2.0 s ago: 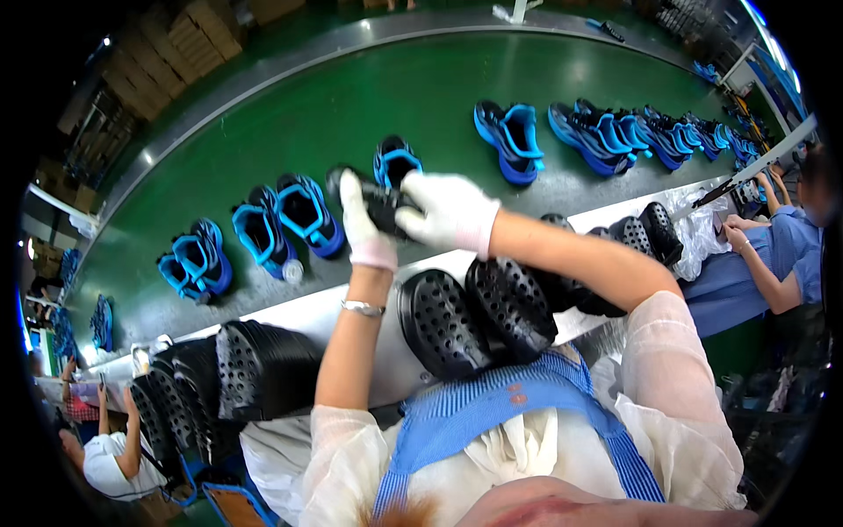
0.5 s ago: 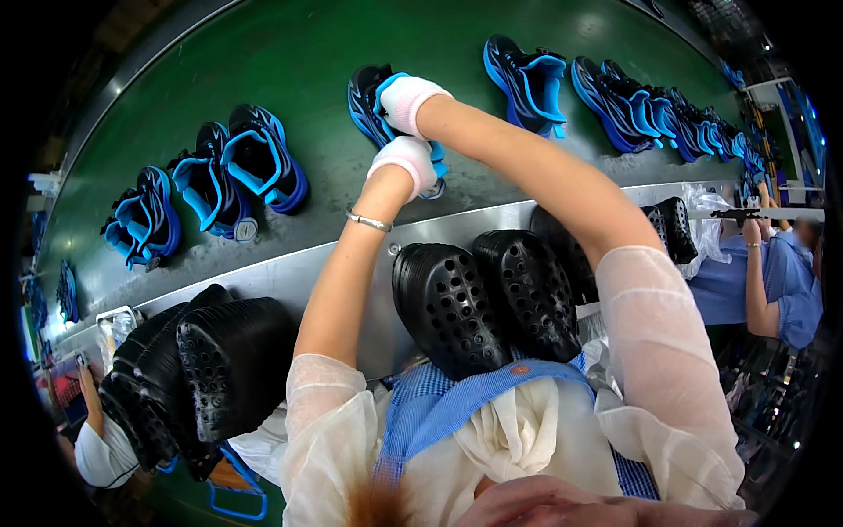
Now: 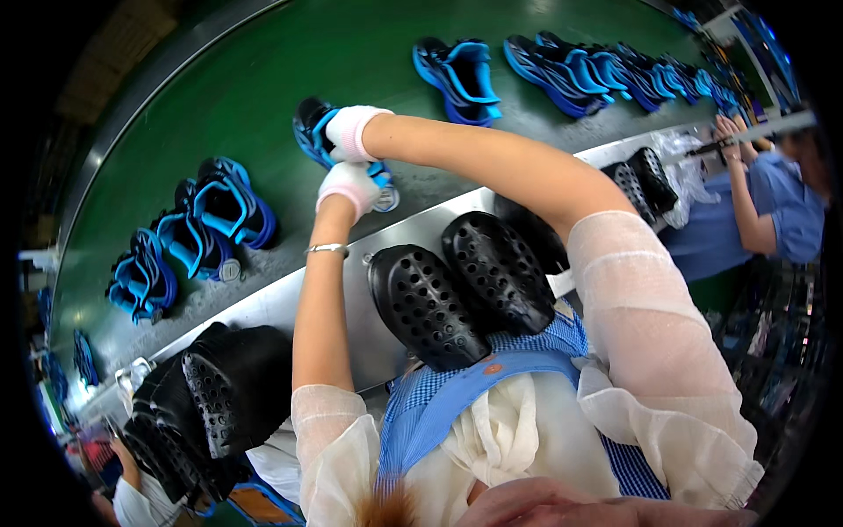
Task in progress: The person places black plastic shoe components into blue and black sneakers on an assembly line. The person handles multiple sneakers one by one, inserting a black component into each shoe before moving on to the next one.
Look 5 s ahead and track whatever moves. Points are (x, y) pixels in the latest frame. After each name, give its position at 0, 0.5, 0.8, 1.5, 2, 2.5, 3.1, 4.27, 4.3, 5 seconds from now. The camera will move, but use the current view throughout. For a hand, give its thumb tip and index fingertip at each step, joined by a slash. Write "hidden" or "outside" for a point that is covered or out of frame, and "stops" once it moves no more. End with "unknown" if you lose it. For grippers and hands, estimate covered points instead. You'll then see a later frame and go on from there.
blue and black sneaker: (340, 149) (327, 147) (304, 156) stops
blue and black sneaker: (457, 80) (457, 80) (457, 80) (431, 111) (400, 132) (402, 135) (379, 127) (379, 127) (379, 127) (379, 142)
black perforated plastic shoe insert: hidden hidden (654, 177) (654, 177) (654, 180) (671, 170) (439, 142) (387, 139) (387, 140) (373, 111)
left hand: (385, 177)/(372, 170) (358, 170)/(340, 163) (383, 150)/(387, 110) (423, 138)/(430, 125) (403, 173)/(407, 140) (392, 172)/(390, 132) (448, 157)/(459, 124) (377, 132)/(402, 125) (375, 132)/(402, 124) (420, 169)/(404, 156)
right hand: (340, 159)/(341, 152) (660, 153)/(658, 142) (664, 194)/(671, 183) (658, 201)/(669, 187) (660, 202)/(672, 191) (680, 193)/(694, 181) (493, 150)/(483, 119) (416, 160)/(453, 145) (416, 160)/(452, 145) (440, 110)/(459, 110)

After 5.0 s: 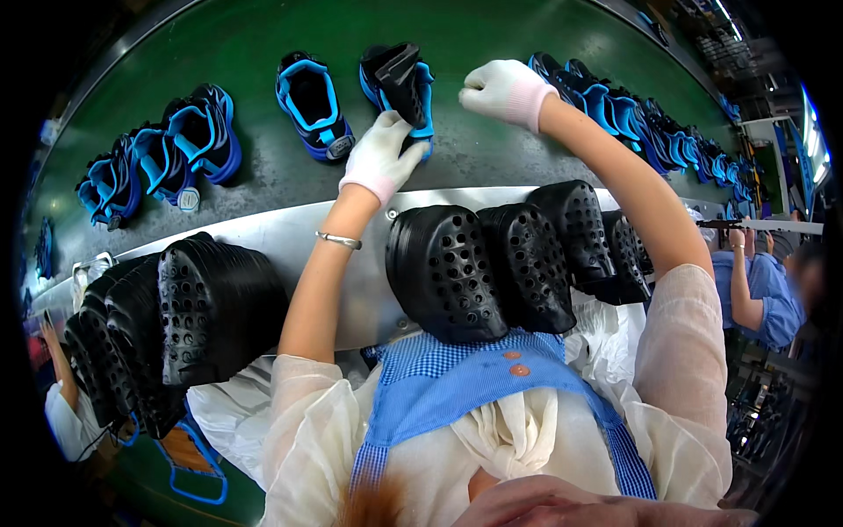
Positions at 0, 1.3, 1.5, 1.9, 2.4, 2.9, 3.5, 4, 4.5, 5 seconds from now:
blue and black sneaker: (399, 100) (423, 88) (423, 88) (423, 88) (423, 88) (432, 100) (421, 91) (418, 93) (439, 103) (429, 98)
black perforated plastic shoe insert: (398, 74) (422, 91) (406, 132) (405, 140) (412, 117) (446, 93) hidden hidden hidden hidden
left hand: (426, 145)/(413, 128) (373, 82)/(421, 97) (363, 93)/(389, 94) (345, 83)/(351, 78) (366, 97)/(377, 101) (464, 139)/(458, 127) (457, 141)/(442, 142) (455, 142)/(437, 152) (448, 146)/(426, 155) (442, 111)/(435, 76)
right hand: (467, 93)/(485, 100) (472, 121)/(471, 102) (457, 177)/(464, 142) (434, 164)/(443, 120) (435, 134)/(458, 121) (458, 96)/(476, 85) (420, 99)/(421, 99) (422, 104)/(419, 98) (441, 109)/(440, 110) (697, 247)/(696, 238)

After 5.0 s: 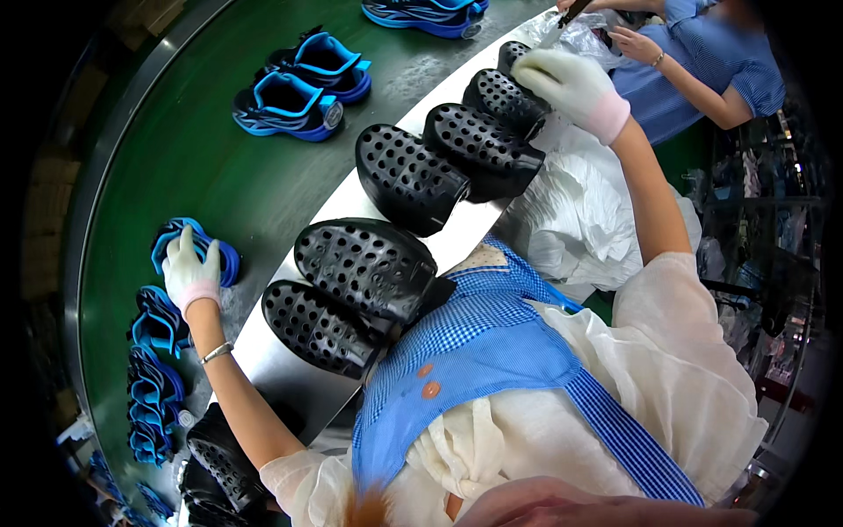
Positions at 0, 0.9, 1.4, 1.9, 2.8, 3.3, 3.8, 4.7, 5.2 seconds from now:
blue and black sneaker: (195, 253) (180, 272) stops
blue and black sneaker: (287, 108) (257, 169) (234, 177) (204, 189) (245, 173) (252, 167) (242, 177) (194, 220) (194, 220)
blue and black sneaker: (320, 69) (320, 69) (320, 69) (320, 69) (320, 69) (320, 69) (320, 69) (320, 69) (292, 103)
black perforated plastic shoe insert: (506, 100) (514, 92) (265, 198) (223, 227) hidden hidden hidden hidden hidden
left hand: (212, 244)/(187, 227) (267, 188)/(262, 182) (182, 184)/(231, 145) (169, 225)/(191, 208) (304, 189)/(298, 191) (307, 191)/(302, 184) (293, 180)/(281, 187) (259, 185)/(253, 152) (296, 132)/(296, 118)
right hand: (523, 77)/(516, 67) (547, 125)/(547, 99) (334, 190)/(290, 150) (235, 232)/(254, 196) (263, 158)/(267, 157) (246, 160)/(252, 154) (249, 176)/(253, 170) (544, 86)/(550, 66) (548, 88)/(554, 71)

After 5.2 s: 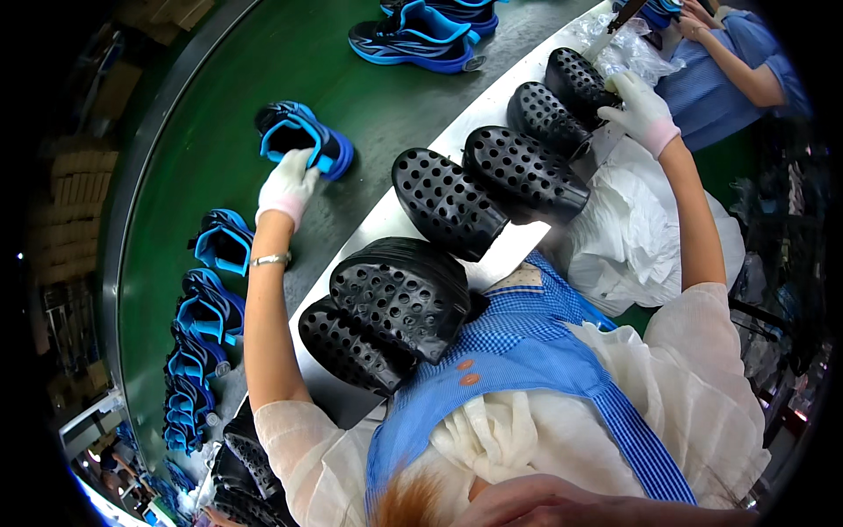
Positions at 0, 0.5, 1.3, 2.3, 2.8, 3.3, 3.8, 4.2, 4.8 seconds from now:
blue and black sneaker: (304, 140) (283, 182) (280, 190) (277, 195) (254, 201) (254, 201) (254, 201) (255, 208) (268, 199)
black perforated plastic shoe insert: (581, 82) (581, 82) (581, 82) (590, 88) (489, 45) (253, 268) (257, 252) (281, 208) hidden
left hand: (315, 168)/(314, 151) (295, 216)/(289, 194) (296, 225)/(281, 199) (289, 230)/(277, 208) (254, 216)/(239, 193) (243, 268)/(252, 236) (246, 251)/(252, 232) (296, 230)/(284, 218) (318, 201)/(310, 199)
right hand: (606, 110)/(612, 88) (614, 114)/(614, 91) (606, 103)/(605, 78) (606, 106)/(610, 84) (542, 61)/(523, 24) (268, 285)/(253, 243) (258, 262)/(278, 222) (265, 212)/(292, 177) (254, 200)/(266, 183)

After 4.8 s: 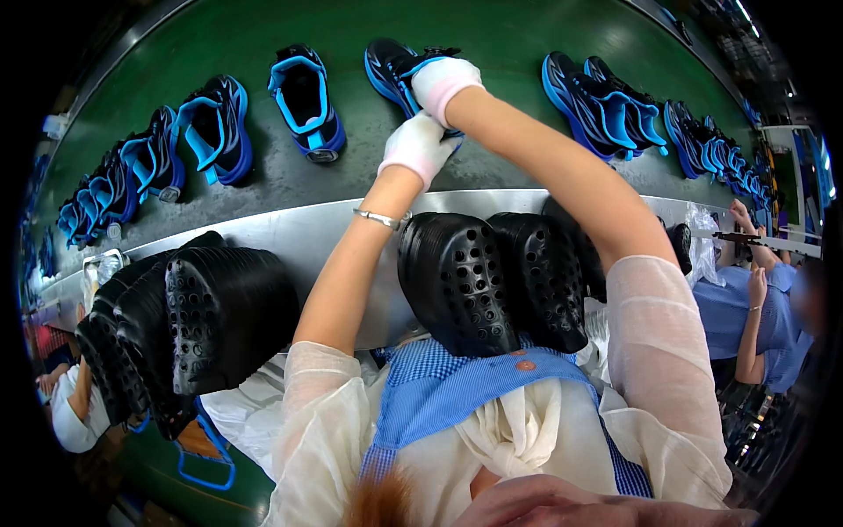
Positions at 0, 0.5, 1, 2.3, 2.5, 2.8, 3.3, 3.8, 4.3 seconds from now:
blue and black sneaker: (410, 87) (410, 91) (411, 94) (354, 85) stops
blue and black sneaker: (586, 107) (586, 107) (586, 107) (577, 111) (551, 112) (499, 100) (548, 89) (548, 89) (507, 107)
black perforated plastic shoe insert: (636, 236) (636, 236) (636, 236) (636, 236) (657, 245) (685, 224) (510, 122) (496, 120) (536, 127)
left hand: (457, 136)/(443, 126) (452, 141)/(443, 138) (457, 137)/(438, 135) (590, 153)/(598, 130) (557, 142)/(545, 129) (505, 133)/(499, 120) (547, 63)/(572, 81) (510, 68)/(514, 77) (516, 56)/(504, 57)
right hand: (407, 75)/(421, 74) (420, 96)/(418, 85) (415, 101)/(419, 93) (661, 285)/(673, 270) (668, 284)/(680, 269) (692, 270)/(706, 256) (605, 189)/(609, 144) (551, 157)/(562, 143) (577, 135)/(588, 132)

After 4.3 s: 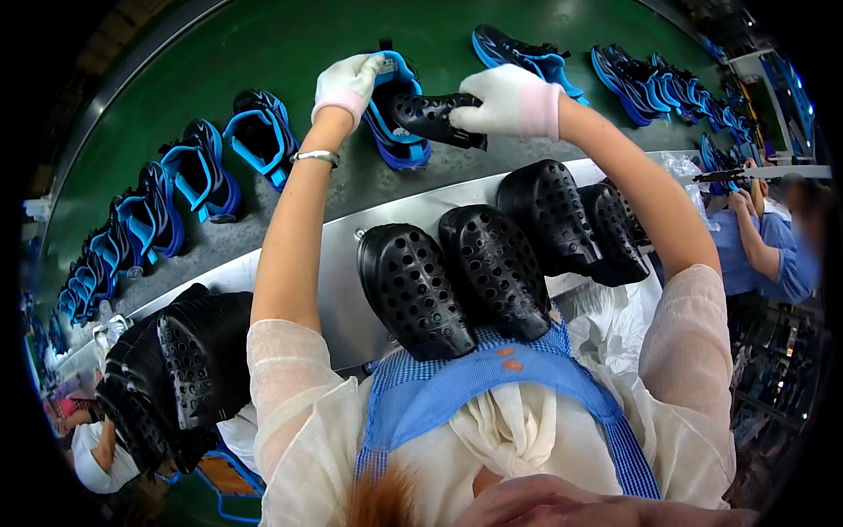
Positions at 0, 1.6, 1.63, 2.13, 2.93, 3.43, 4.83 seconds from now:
blue and black sneaker: (394, 111) (370, 95) (371, 96) (353, 110) (333, 128) (333, 123) (314, 129)
blue and black sneaker: (529, 62) (529, 62) (529, 62) (529, 62) (400, 106) (442, 132) (442, 132)
left hand: (386, 57)/(383, 61) (416, 151)/(411, 142) (416, 152)/(410, 143) (401, 163)/(381, 160) (364, 173)/(346, 180) (355, 162)/(339, 154) (330, 164)/(315, 142)
right hand: (459, 117)/(481, 107) (380, 97)/(391, 87) (380, 98)/(392, 87) (372, 113)/(382, 109) (429, 142)/(433, 132) (666, 166)/(663, 154) (648, 216)/(656, 201)

